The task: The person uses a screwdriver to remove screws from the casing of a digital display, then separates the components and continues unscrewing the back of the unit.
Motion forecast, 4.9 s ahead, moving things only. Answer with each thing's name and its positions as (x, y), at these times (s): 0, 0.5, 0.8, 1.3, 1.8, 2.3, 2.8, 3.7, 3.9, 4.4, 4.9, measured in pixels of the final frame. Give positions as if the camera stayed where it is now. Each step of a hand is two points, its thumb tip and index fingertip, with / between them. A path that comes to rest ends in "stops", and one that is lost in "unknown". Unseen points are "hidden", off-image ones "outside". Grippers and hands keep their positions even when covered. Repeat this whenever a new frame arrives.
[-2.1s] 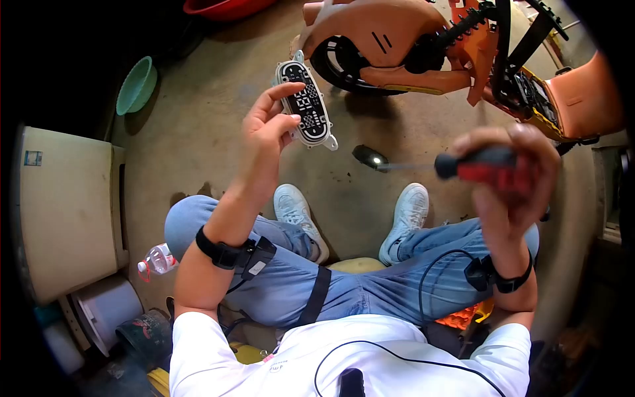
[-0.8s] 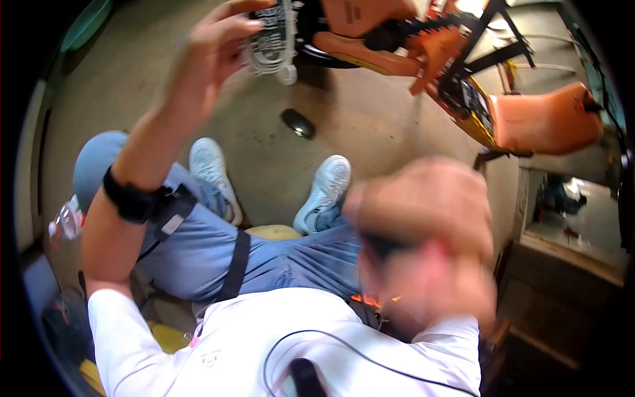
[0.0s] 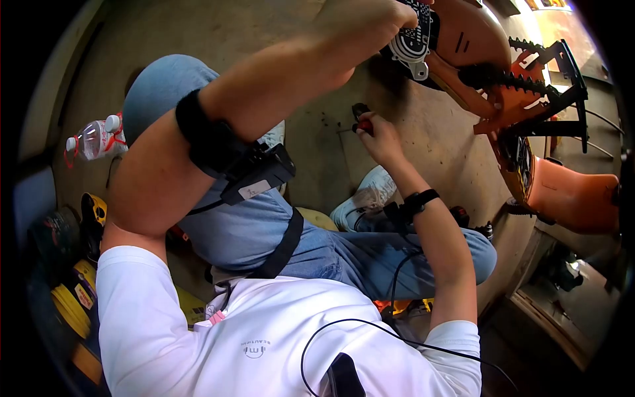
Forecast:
white-cased digital display unit: (412, 38) (398, 31) (395, 23) (457, 81) (462, 84) (452, 62) (452, 63) (427, 41) (429, 44) (431, 47) (429, 54)
red and black screwdriver: (361, 125) (406, 118) (488, 139) (518, 150) (515, 144) (513, 137) (514, 139) (514, 140) (511, 139) (508, 137) (504, 138)
small dark screw: hidden (350, 117) (392, 106) (456, 85) (455, 80) (451, 75) (452, 83) (439, 79) (436, 79) stops
left hand: (419, 22)/(434, 6) (410, 12)/(421, 3) (407, 8)/(416, 13) (455, 49)/(467, 82) (460, 67)/(464, 85) (452, 68)/(450, 81) (446, 79)/(442, 82) (426, 49)/(440, 34) (425, 56)/(440, 38) (429, 61)/(447, 45) (422, 67)/(439, 50)
right hand: (361, 129)/(363, 117) (419, 115)/(421, 105) (529, 154)/(527, 135) (552, 176)/(548, 155) (550, 168)/(546, 149) (549, 163)/(548, 143) (549, 163)/(548, 145) (547, 164)/(550, 152) (544, 162)/(548, 152) (540, 160)/(546, 149) (533, 161)/(542, 151)

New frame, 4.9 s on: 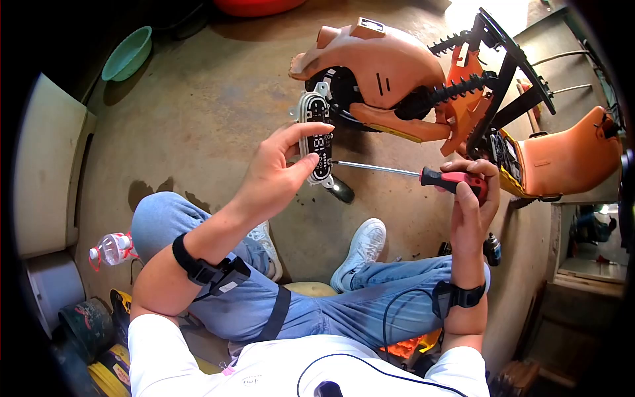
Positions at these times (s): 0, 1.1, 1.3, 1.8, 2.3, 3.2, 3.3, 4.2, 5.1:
white-cased digital display unit: (316, 139) (307, 129) (306, 129) (304, 130) (301, 130) (307, 135) stops
red and black screwdriver: (421, 176) (401, 174) (397, 177) (395, 174) (390, 175) (397, 174) stops
small dark screw: (332, 162) (321, 155) (319, 157) stops
right hand: (461, 182)/(471, 164) (425, 191)/(446, 160) (423, 192)/(444, 161) (422, 184)/(440, 153) (418, 192)/(434, 158) (429, 177)/(441, 153) (427, 181)/(436, 158) (431, 171)/(439, 148) (432, 169)/(439, 151)

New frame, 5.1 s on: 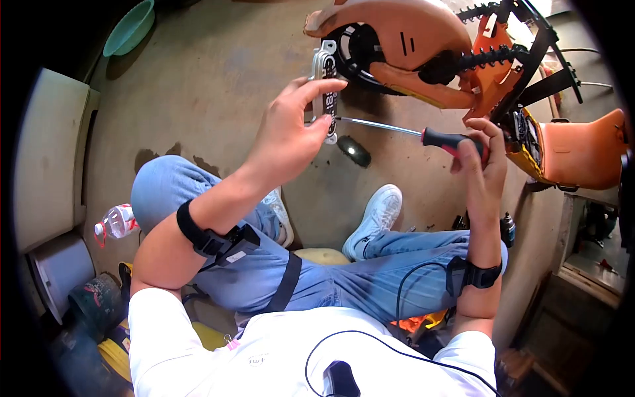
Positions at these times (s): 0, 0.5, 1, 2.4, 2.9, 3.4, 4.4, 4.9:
white-cased digital display unit: (326, 91) (328, 100) (328, 102) (328, 99) (324, 98) (313, 121) (275, 105) (289, 94)
red and black screwdriver: (423, 135) (422, 137) (419, 134) (417, 138) (428, 143) (375, 163) (382, 119) (390, 148)
left hand: (327, 115)/(341, 84) (327, 112)/(342, 83) (331, 114)/(345, 85) (320, 118)/(338, 81) (324, 113)/(337, 79) (310, 109)/(316, 70) (267, 67)/(260, 54) (301, 49)/(311, 55)
right hand: (464, 136)/(471, 118) (460, 140)/(465, 123) (452, 136)/(458, 120) (451, 148)/(452, 133) (463, 148)/(467, 135) (385, 162)/(391, 151) (374, 123)/(378, 113) (353, 153)/(362, 140)

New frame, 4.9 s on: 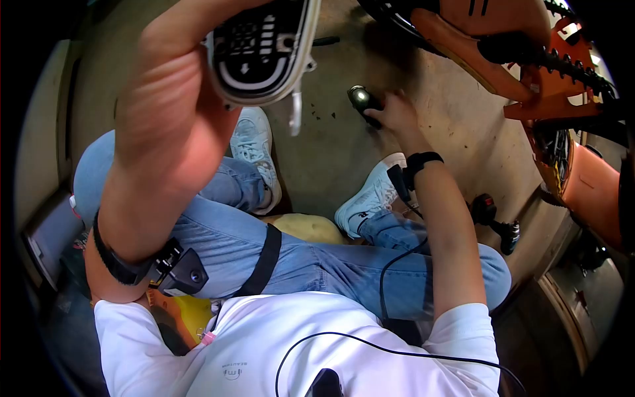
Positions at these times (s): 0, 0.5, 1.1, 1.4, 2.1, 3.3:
white-cased digital display unit: (262, 45) (271, 32) (271, 16) (332, 81) (345, 127) (381, 232)
red and black screwdriver: (418, 119) (416, 145) (430, 141) (434, 206) (394, 228) (460, 281)
dark oval display cover: (365, 104) (361, 103) (417, 89) (439, 106) (363, 140) (356, 246)
left hand: outside outside outside outside/(370, 25) (297, 67)/(411, 74) (432, 293)/(408, 254)
right hand: (370, 111)/(384, 96) (364, 118)/(376, 98) (418, 86)/(414, 80) (456, 130)/(426, 80) (331, 161)/(378, 94) (473, 234)/(459, 188)

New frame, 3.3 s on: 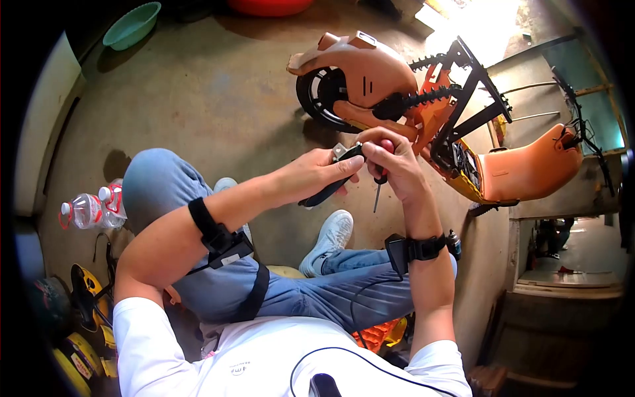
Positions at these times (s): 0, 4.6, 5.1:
red and black screwdriver: (381, 177) (315, 176) (312, 180)
right hand: (367, 142)/(359, 141) (321, 166)/(325, 166) (319, 170)/(322, 170)

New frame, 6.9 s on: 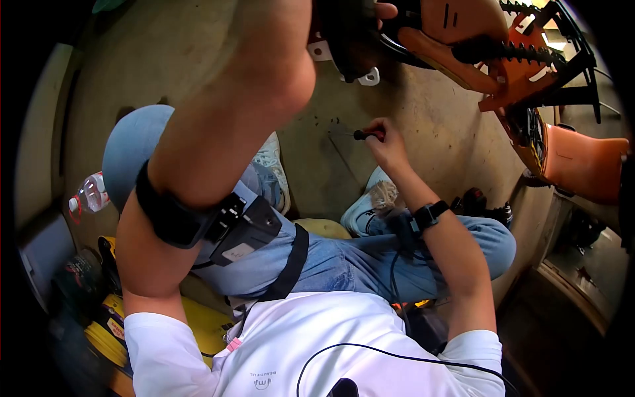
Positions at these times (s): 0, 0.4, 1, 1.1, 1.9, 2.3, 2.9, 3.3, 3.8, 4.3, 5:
white-cased digital display unit: (347, 62) (343, 58) (319, 62) (324, 59) (314, 51) outside (304, 9) (301, 1) (365, 41) (376, 77) (401, 111)
red and black screwdriver: (361, 135) (448, 122) (517, 137) (520, 139) (536, 144) (530, 142) (522, 140) (522, 141) (521, 140) (524, 144) (511, 147)
dark oval display cover: (349, 40) (317, 35) (300, 22) (306, 19) (288, 5) outside outside (320, 8) (378, 56) (385, 90) (403, 123)
small dark screw: hidden (384, 102) (414, 75) (418, 78) (441, 77) (453, 85) (429, 89) (427, 93) (426, 95) (422, 95) (402, 116)
right hand: (368, 134)/(370, 124) (483, 133)/(481, 118) (559, 165)/(548, 140) (562, 169)/(552, 144) (569, 175)/(560, 148) (568, 164)/(556, 143) (565, 160)/(559, 142) (567, 160)/(559, 138) (565, 158)/(555, 136) (569, 162)/(558, 136) (562, 162)/(552, 132)

